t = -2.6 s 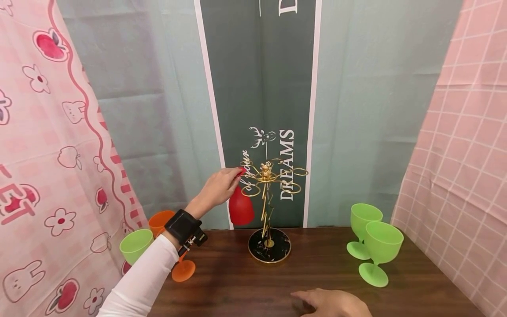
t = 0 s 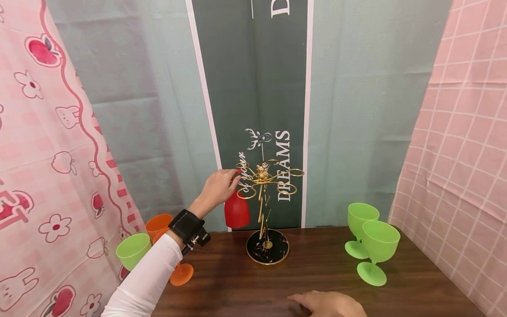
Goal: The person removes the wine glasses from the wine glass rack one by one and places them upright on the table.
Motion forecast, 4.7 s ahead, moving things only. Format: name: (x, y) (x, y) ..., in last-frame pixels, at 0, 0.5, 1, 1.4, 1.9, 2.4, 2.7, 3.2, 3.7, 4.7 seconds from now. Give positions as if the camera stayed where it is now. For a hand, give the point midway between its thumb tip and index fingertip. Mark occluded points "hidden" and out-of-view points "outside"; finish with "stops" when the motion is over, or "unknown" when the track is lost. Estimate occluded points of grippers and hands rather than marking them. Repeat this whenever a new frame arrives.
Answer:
red plastic wine glass: (237, 206) (236, 206) (231, 208) (229, 210) (231, 211) (234, 216) (235, 225) (236, 230) (243, 235) (269, 263)
left hand: (243, 176) (241, 176) (237, 179) (227, 182) (226, 183) (222, 187) (214, 197) (204, 222) (213, 243) (251, 280)
right hand: outside outside outside outside outside outside outside (289, 294) (289, 255) (279, 261)

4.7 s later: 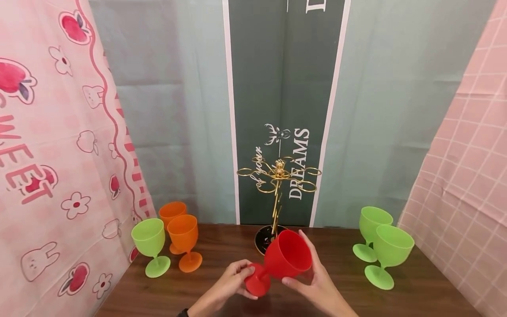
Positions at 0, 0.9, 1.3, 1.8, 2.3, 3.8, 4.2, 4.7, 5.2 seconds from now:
red plastic wine glass: (284, 259) (308, 247) (327, 239) (328, 242) (324, 247) (344, 243) (350, 241) (356, 240) (359, 237)
left hand: (263, 274) (257, 274) (251, 268) (248, 270) (249, 271) (252, 277) stops
right hand: (296, 258) (317, 246) (336, 237) (338, 238) (333, 244) (355, 240) (361, 239) (368, 240) (369, 254)

